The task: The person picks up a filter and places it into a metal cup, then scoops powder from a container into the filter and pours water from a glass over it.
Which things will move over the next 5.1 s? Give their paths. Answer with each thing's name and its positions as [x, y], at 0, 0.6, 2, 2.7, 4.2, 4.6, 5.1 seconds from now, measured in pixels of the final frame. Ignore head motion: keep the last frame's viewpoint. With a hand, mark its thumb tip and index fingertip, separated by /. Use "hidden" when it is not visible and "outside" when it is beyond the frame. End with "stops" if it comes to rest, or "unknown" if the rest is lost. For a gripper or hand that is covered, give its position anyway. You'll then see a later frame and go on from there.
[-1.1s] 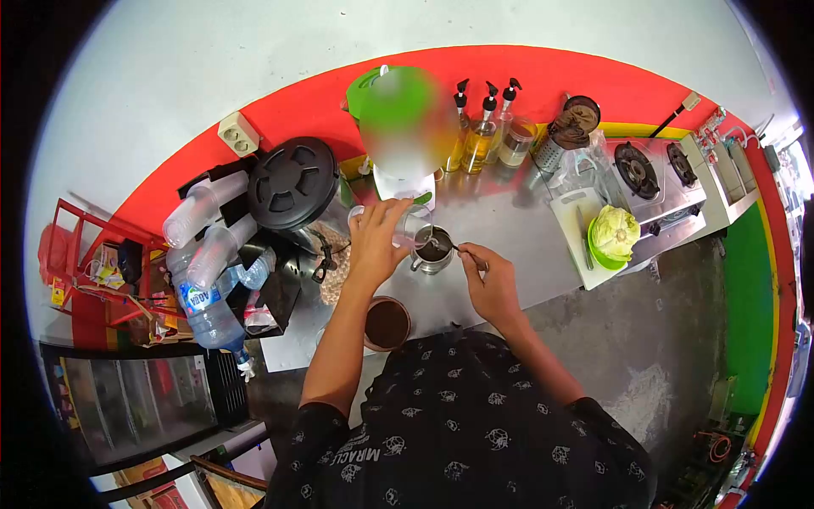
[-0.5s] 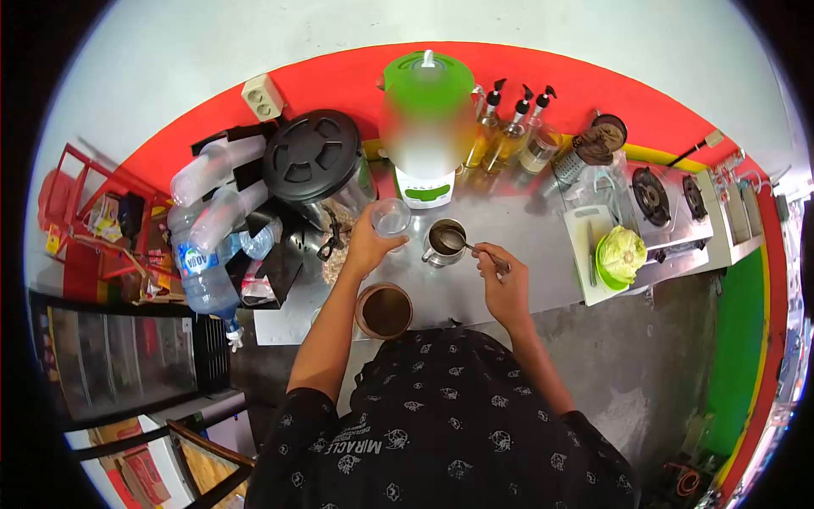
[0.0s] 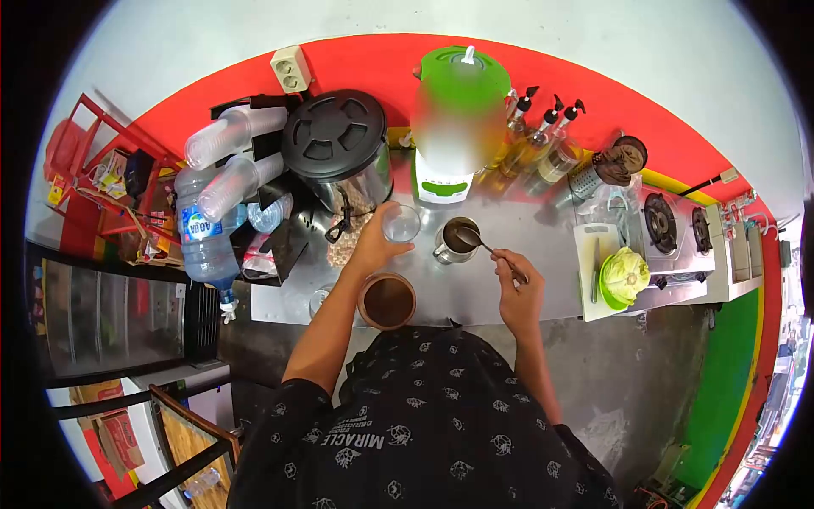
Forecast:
metal spoon: [490, 249] [483, 236] [481, 244] [478, 245] [483, 235] stops
left hand: [412, 245]/[397, 202] [434, 253]/[437, 199] [470, 252]/[451, 210] stops
right hand: [500, 257]/[495, 249] [494, 243]/[492, 233] [487, 249]/[481, 241] [488, 251]/[482, 242] [489, 239]/[487, 235] stops

